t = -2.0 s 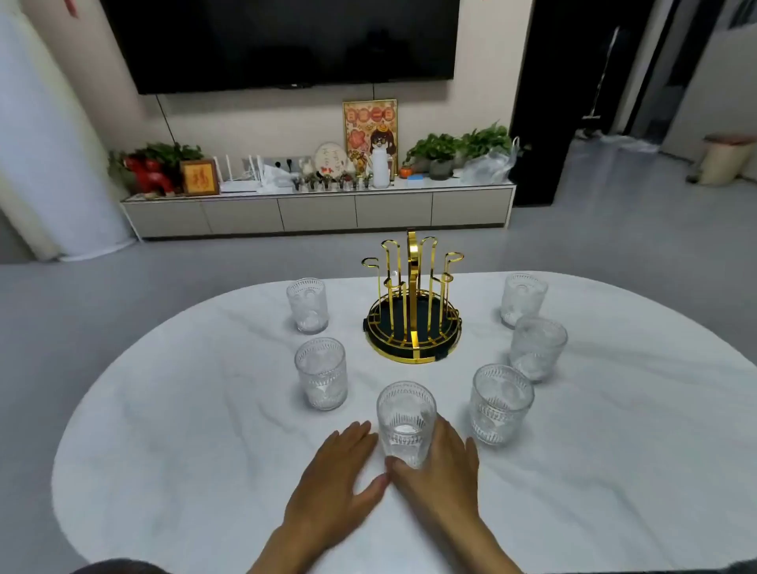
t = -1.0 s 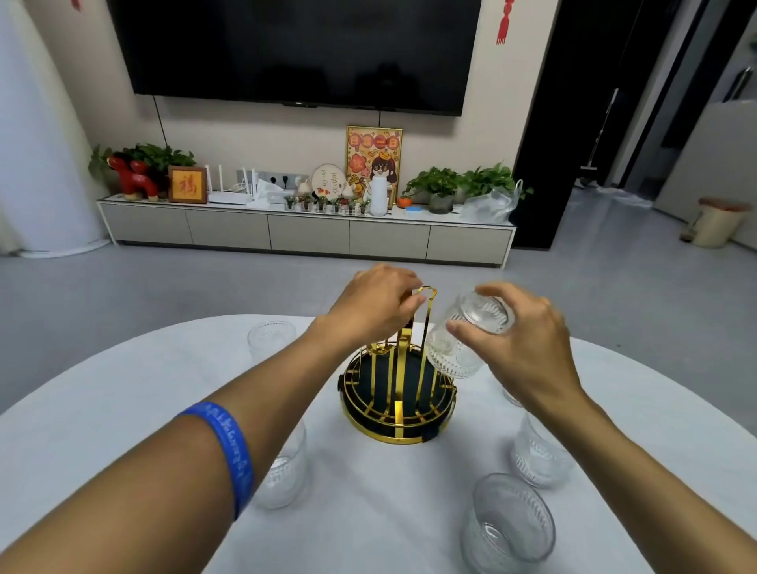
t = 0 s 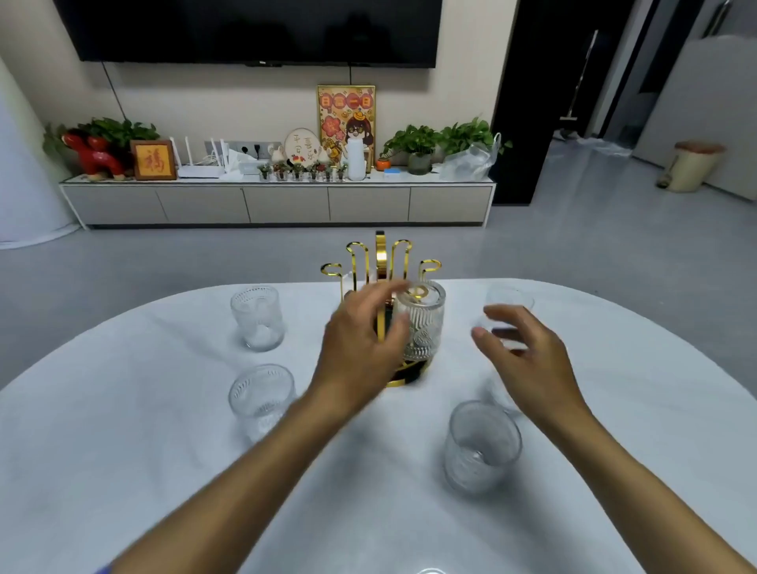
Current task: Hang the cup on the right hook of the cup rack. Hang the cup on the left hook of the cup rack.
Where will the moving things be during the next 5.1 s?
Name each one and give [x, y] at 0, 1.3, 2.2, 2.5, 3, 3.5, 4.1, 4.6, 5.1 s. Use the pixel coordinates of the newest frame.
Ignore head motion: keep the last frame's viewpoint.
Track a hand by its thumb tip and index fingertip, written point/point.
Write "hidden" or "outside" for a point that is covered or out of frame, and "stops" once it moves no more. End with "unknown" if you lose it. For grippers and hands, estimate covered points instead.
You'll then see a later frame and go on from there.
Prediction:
ribbed clear glass cup: [480, 447] [460, 236] [435, 279] stops
ribbed clear glass cup: [509, 385] [509, 385] [509, 385] [516, 371] [406, 325] [323, 266] [350, 316] stops
ribbed clear glass cup: [264, 405] [264, 405] [264, 405] [264, 405] [264, 405] [264, 405] [264, 405] [264, 405] [237, 412]
left hand: [410, 314]/[409, 280] [386, 237]/[383, 219] [383, 242]/[379, 222] [373, 296]/[372, 265] [380, 322]/[386, 314] [333, 263]/[295, 230] [369, 326]/[340, 274] [281, 324]/[259, 287] [214, 377]/[224, 372]
right hand: [477, 332]/[483, 315] [447, 234]/[471, 207] [452, 298]/[462, 255] [499, 371]/[518, 334] [418, 371]/[450, 305] [380, 256]/[372, 228] [393, 264]/[371, 236] [328, 310]/[324, 282] [224, 405]/[250, 350]

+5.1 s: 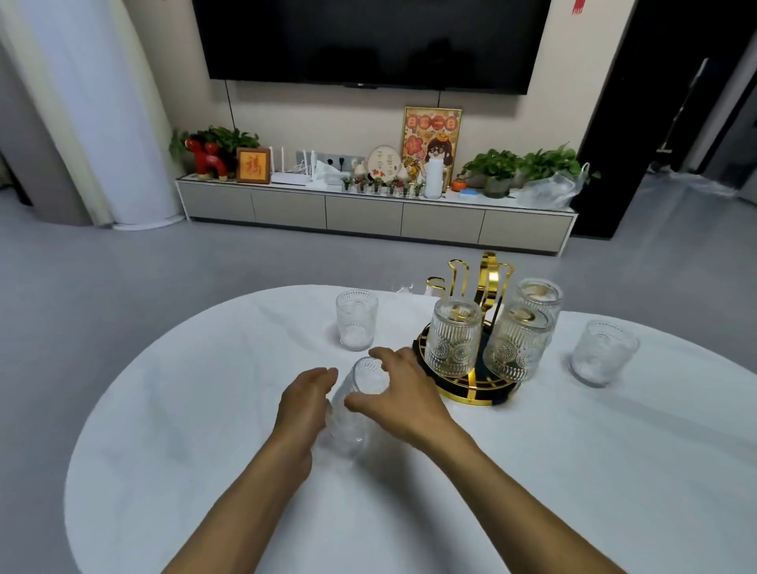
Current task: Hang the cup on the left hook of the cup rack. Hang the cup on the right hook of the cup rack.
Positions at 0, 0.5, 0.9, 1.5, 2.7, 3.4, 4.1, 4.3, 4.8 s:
ribbed clear glass cup: [357, 402] [386, 288] [432, 256] [431, 299] stops
ribbed clear glass cup: [356, 320] [356, 320] [356, 320] [356, 320] [356, 318] [443, 223] [454, 276] stops
left hand: [335, 368]/[338, 365] [363, 265]/[368, 266] [454, 251]/[418, 223] [442, 302]/[440, 273] [377, 337]/[350, 322] [458, 223]/[427, 191] [467, 281]/[460, 248] [468, 284]/[458, 248] [507, 272]/[507, 258]
right hand: [350, 395]/[368, 349] [457, 268]/[462, 255] [488, 264]/[491, 269] [486, 270]/[491, 269] [449, 372]/[437, 348] [492, 274]/[485, 250] [494, 276]/[485, 251] [495, 271]/[485, 249] [613, 351]/[637, 327]

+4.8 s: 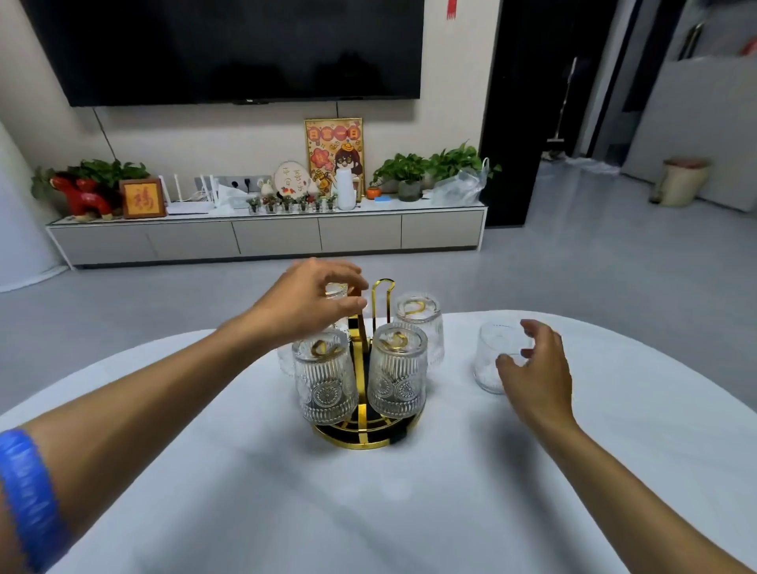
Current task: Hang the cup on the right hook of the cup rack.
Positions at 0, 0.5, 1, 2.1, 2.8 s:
ribbed clear glass cup: [502, 357] [499, 357] [437, 236] [385, 301] [384, 300]
left hand: [365, 294]/[368, 277] [361, 293]/[362, 275] [360, 293]/[363, 276] [323, 300]/[307, 276] [314, 314]/[297, 294]
right hand: [500, 358]/[521, 327] [477, 378]/[508, 355] [425, 231]/[463, 207] [375, 312]/[400, 269] [385, 308]/[417, 278]

